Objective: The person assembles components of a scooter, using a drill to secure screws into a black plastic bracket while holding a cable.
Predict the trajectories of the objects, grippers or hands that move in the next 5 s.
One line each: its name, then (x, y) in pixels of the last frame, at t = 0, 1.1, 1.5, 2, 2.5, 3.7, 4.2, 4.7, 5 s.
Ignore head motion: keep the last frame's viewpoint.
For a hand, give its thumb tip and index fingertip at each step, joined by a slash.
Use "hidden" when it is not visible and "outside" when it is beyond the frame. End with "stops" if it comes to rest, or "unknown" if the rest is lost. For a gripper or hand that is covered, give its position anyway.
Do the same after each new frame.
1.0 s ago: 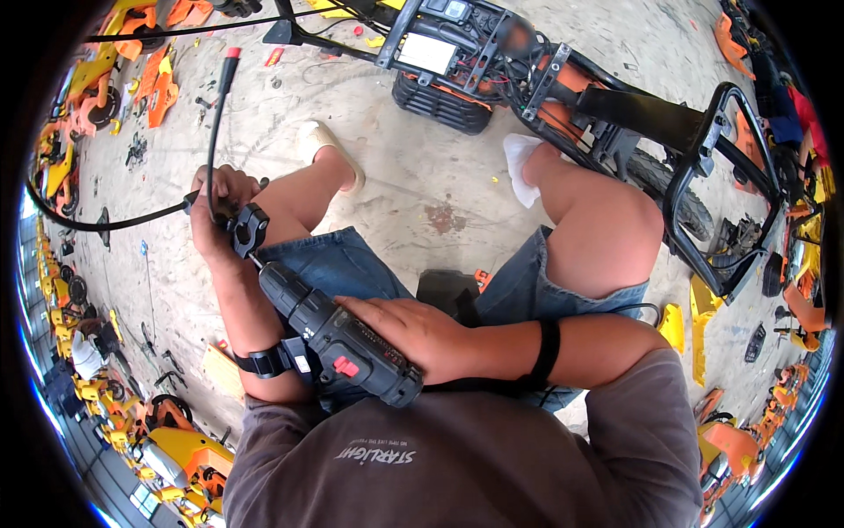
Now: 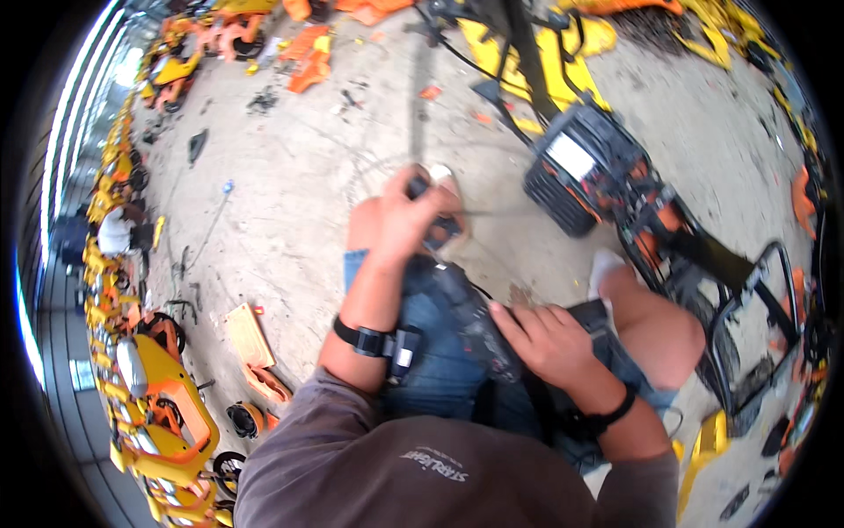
black cordless drill: (475, 321) (517, 324) (563, 286) (560, 283) (554, 288) (548, 295) (548, 294) (548, 292) (554, 289)
black bracket with attached cables: (437, 224) (444, 204) (436, 205) (432, 210) (439, 213) stops
left hand: (449, 179)/(435, 194) (435, 159)/(430, 179) (428, 162)/(428, 177) (403, 160)/(418, 180) (410, 166)/(414, 189) (420, 176)/(423, 190) stops
right hand: (524, 336)/(501, 302) (563, 340)/(544, 312) (559, 323)/(567, 286) (548, 330)/(551, 304) (551, 331)/(553, 306) (535, 343)/(526, 302) (534, 341)/(534, 291) (535, 341)/(529, 309) (537, 339)/(534, 298)

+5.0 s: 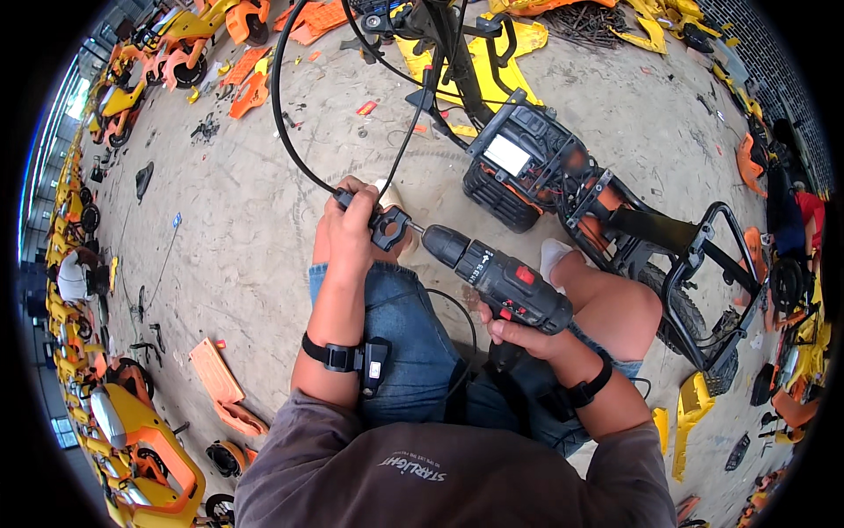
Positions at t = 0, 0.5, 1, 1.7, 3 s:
black cordless drill: (501, 279) (498, 279) (499, 279) (501, 277) (463, 313)
left hand: (365, 190)/(365, 204) (364, 190)/(364, 203) (367, 189)/(367, 204) (368, 187)/(370, 203) (390, 201)/(381, 213)
right hand: (494, 327)/(484, 290) (490, 328)/(483, 308) (490, 330)/(480, 297) (495, 325)/(483, 293) (502, 316)/(472, 290)

